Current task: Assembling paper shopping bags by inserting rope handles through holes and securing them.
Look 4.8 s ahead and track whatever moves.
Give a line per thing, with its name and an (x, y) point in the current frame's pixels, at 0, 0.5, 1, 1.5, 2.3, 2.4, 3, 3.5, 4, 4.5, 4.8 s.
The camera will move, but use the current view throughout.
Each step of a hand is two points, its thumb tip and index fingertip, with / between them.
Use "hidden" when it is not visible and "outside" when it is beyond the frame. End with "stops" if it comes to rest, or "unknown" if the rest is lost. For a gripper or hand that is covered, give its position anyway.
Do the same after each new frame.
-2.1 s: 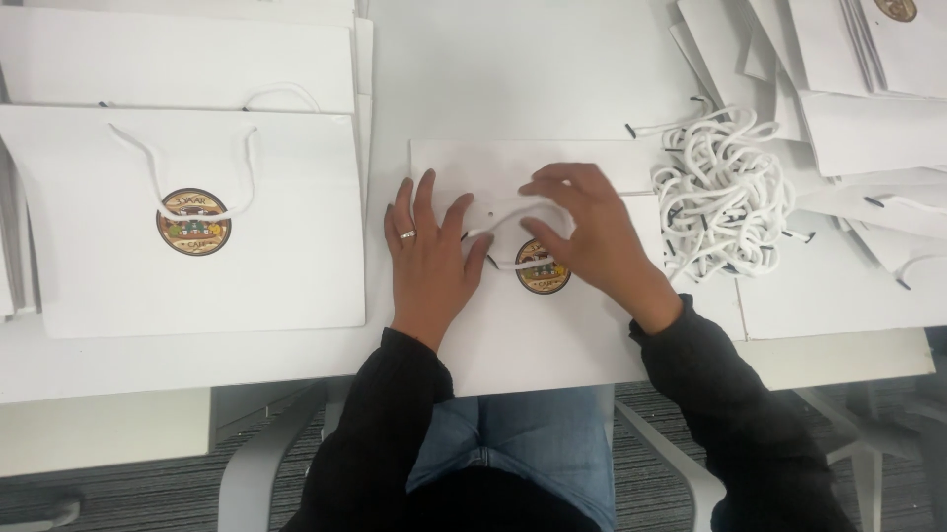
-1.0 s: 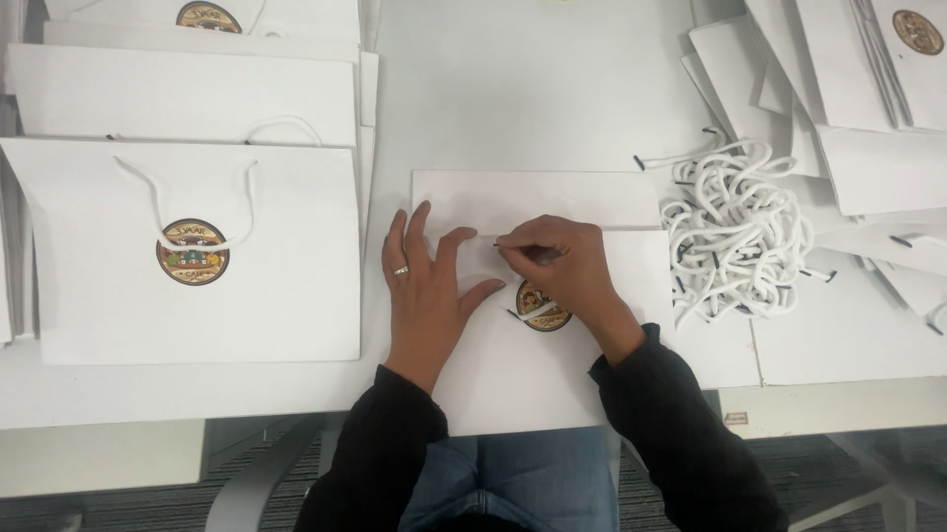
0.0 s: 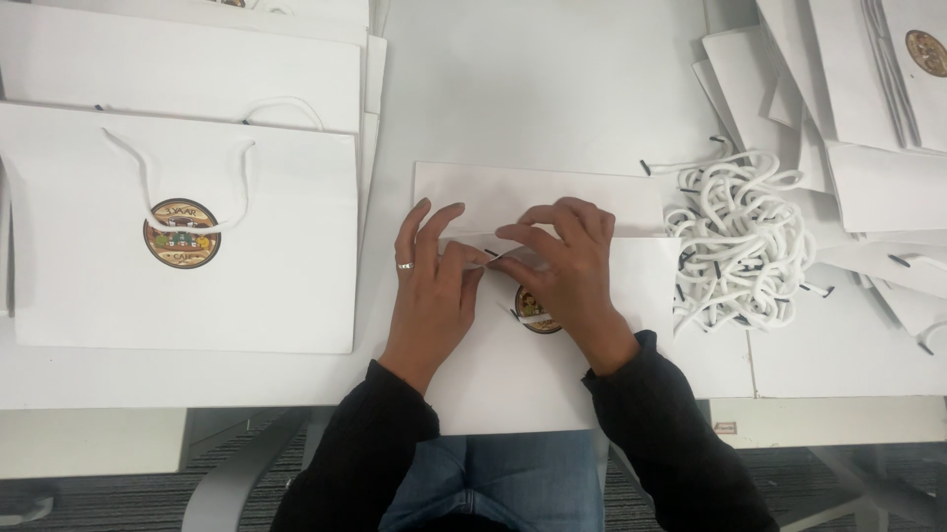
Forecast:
white paper bag with round logo: (547, 334) (551, 333) (550, 336) (553, 338) (558, 334) (560, 335) (532, 311) (523, 286) (524, 271) stops
white rope handle with black tips: (537, 316) (534, 326) (553, 354) (583, 340) (628, 321) (633, 326) (704, 344) (668, 270) (684, 206) (686, 174) (696, 162)
left hand: (477, 267)/(478, 260) (478, 266)/(477, 271) (479, 272)/(480, 253) (483, 271)/(487, 232) (521, 351)/(534, 296) (529, 328)/(544, 276) (583, 229)/(581, 218) (591, 203)/(585, 198) (577, 185)/(587, 169) (583, 193)/(589, 177) (583, 195)/(590, 189)
right hand: (495, 255)/(507, 232) (493, 265)/(497, 258) (497, 274)/(496, 247) (532, 357)/(549, 320) (541, 306)/(547, 296) (542, 305)/(547, 294) (607, 244)/(608, 226) (615, 221)/(617, 210) (606, 193)/(612, 186) (602, 198)/(608, 196) (600, 195)/(621, 179)

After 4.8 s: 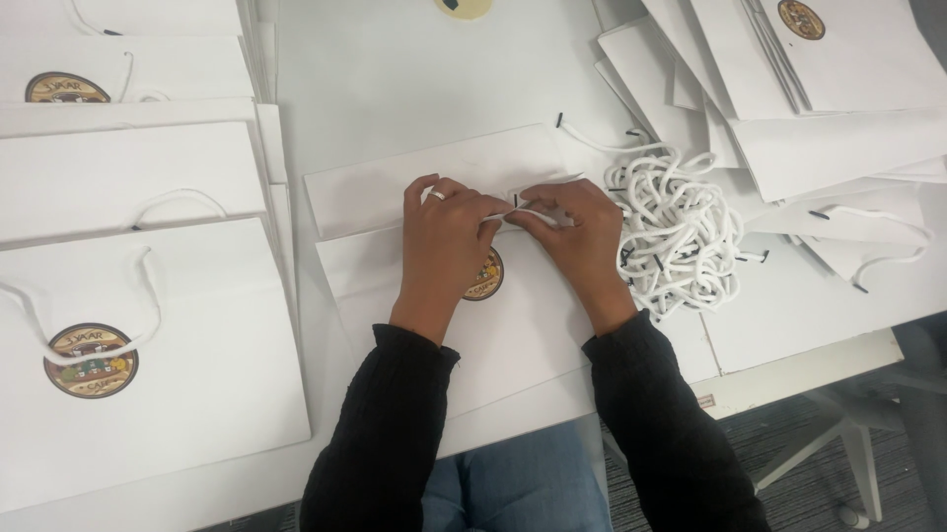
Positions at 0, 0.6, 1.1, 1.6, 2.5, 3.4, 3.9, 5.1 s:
white paper bag with round logo: (465, 301) (468, 303) (471, 302) (474, 304) (491, 277) (461, 257) stops
white rope handle with black tips: (539, 217) (534, 231) (544, 252) (527, 254) (463, 267) stops
left hand: (497, 218)/(502, 210) (498, 219)/(504, 217) (502, 220)/(507, 216) (505, 220)/(514, 220) (445, 240)/(440, 204) (397, 197)/(434, 161) (423, 190)/(468, 159) (427, 189)/(445, 183)
right hand: (513, 213)/(529, 195) (511, 218)/(520, 204) (518, 224)/(518, 201) (529, 203)/(531, 185) (540, 207)/(549, 193) (522, 195)/(522, 185) (521, 191)/(516, 189) (517, 192)/(507, 185)

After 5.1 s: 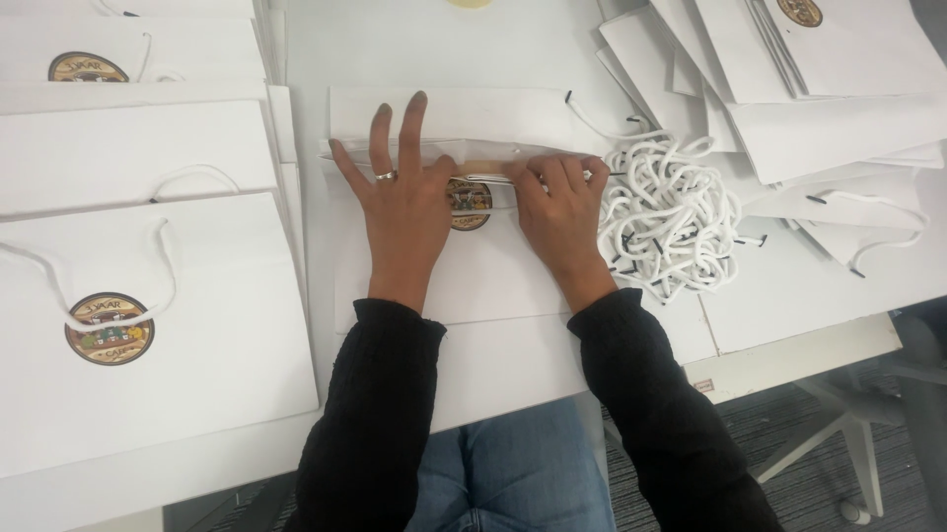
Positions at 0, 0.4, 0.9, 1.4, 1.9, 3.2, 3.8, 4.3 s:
white paper bag with round logo: (469, 245) (464, 247) (459, 236) (445, 234) (458, 238) (457, 217) stops
white rope handle with black tips: hidden hidden hidden hidden hidden (592, 78) (591, 50) (696, 92)
left hand: (433, 174)/(451, 167) (437, 188)/(446, 190) (420, 182)/(435, 153) (399, 150)/(386, 152) (411, 166)/(402, 168) (395, 153)/(389, 155) (388, 151)/(382, 145) (388, 152)/(382, 144)
right hand: (520, 176)/(510, 168) (472, 191)/(483, 145) (455, 183)/(461, 174) (475, 179)/(467, 179) (470, 198)/(477, 188) (572, 87)/(574, 80) (583, 76)/(583, 66) (760, 48)/(790, 45)

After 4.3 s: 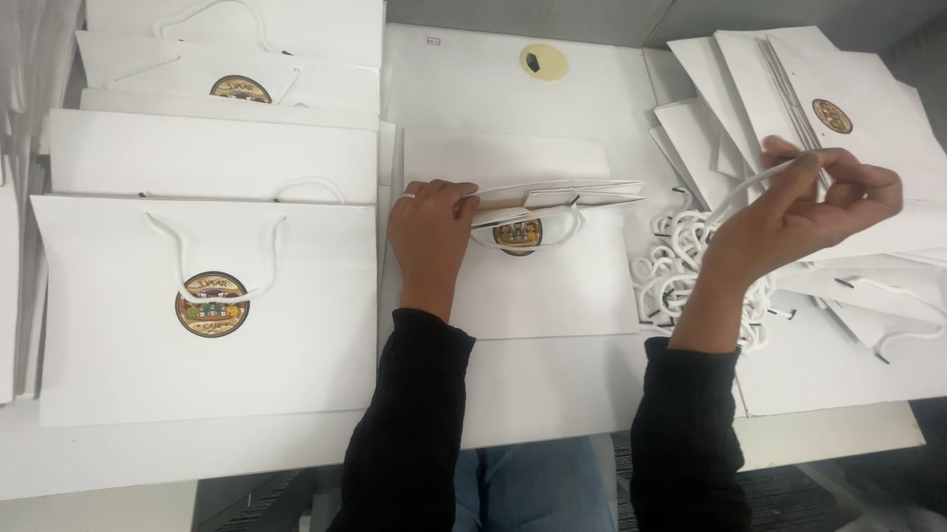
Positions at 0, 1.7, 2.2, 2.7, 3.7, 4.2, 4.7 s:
white rope handle with black tips: (747, 185) hidden hidden hidden (495, 191) (480, 193) (479, 192)

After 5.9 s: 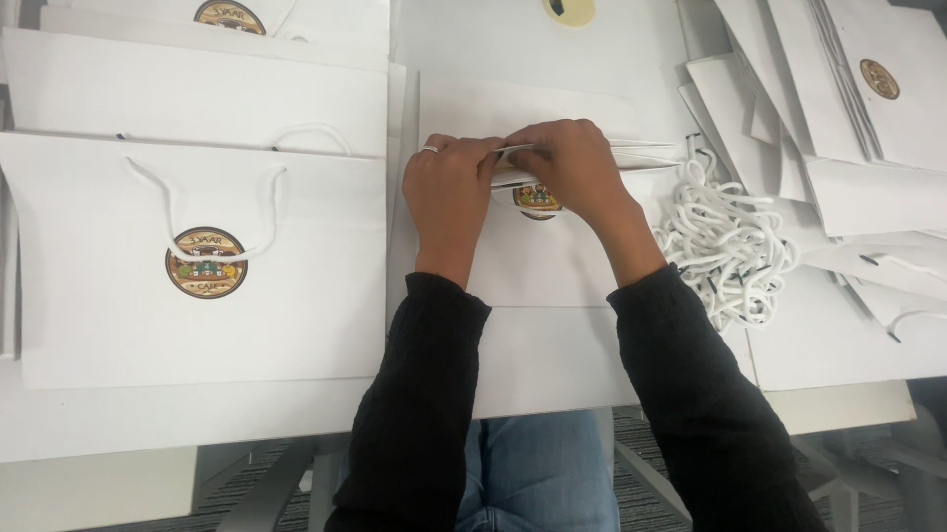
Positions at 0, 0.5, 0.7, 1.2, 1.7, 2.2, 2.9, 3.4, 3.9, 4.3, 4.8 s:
white paper bag with round logo: (536, 231) (533, 231) (528, 229) (536, 223) (550, 204) (547, 214) (557, 234) (561, 246) (564, 252) (557, 253) (548, 249)
white rope handle with black tips: (512, 148) (507, 152) (515, 145) (530, 144) hidden hidden hidden (630, 176) stops
left hand: (493, 148)/(495, 145) (497, 147)/(493, 149) (490, 149)/(496, 146) (491, 149)/(499, 147) (498, 142)/(504, 139) (503, 146)/(505, 146) (522, 163)/(522, 155) (572, 194)/(578, 180) (578, 183)/(594, 178) (589, 184)/(587, 187) (583, 196)/(589, 194)
right hand: (516, 157)/(509, 145) (516, 153)/(510, 150) (515, 154)/(516, 142) (502, 154)/(512, 160) (511, 155)/(519, 159) (507, 170)/(519, 178) (618, 195)/(655, 158) (619, 214)/(629, 206) (616, 217)/(634, 201) (607, 215)/(619, 190) (734, 221)/(738, 202)

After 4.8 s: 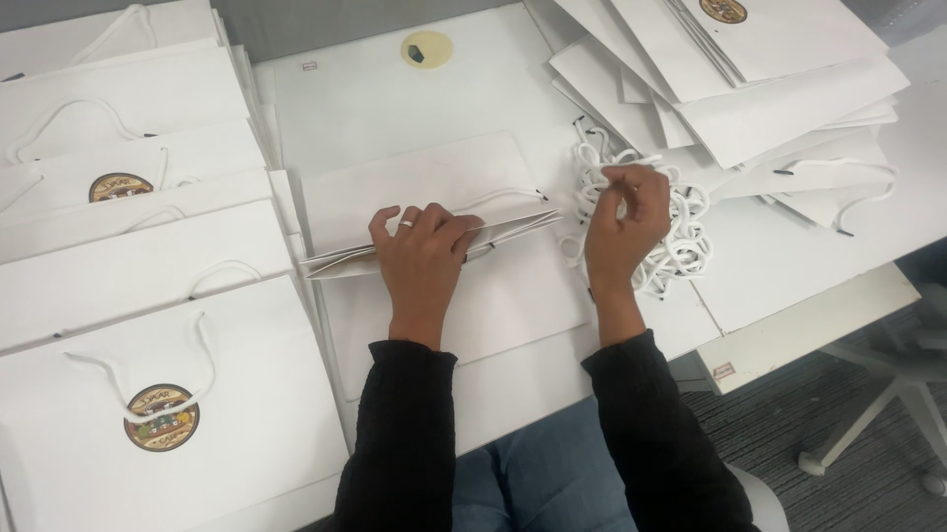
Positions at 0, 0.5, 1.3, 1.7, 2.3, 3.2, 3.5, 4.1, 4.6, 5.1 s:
white paper bag with round logo: (459, 284) (463, 289) (453, 289) (454, 278) (453, 278) (444, 277) stops
white rope handle with black tips: (500, 194) (499, 196) (483, 184) (474, 189) (473, 203) stops
left hand: (471, 224)/(473, 222) (479, 227)/(468, 232) (473, 218)/(467, 224) (470, 216)/(467, 220) (464, 215)/(466, 215) (460, 217)/(465, 212) (459, 215)/(463, 212) (455, 209)/(450, 212) stops
right hand: (614, 192)/(605, 176) (545, 201)/(547, 193) (517, 164)/(513, 158) (504, 172)/(502, 162) (497, 209)/(488, 207) (497, 197)/(506, 195) (498, 196)/(506, 197) (490, 211)/(485, 193) (481, 212)/(468, 190) (478, 208)/(479, 197)

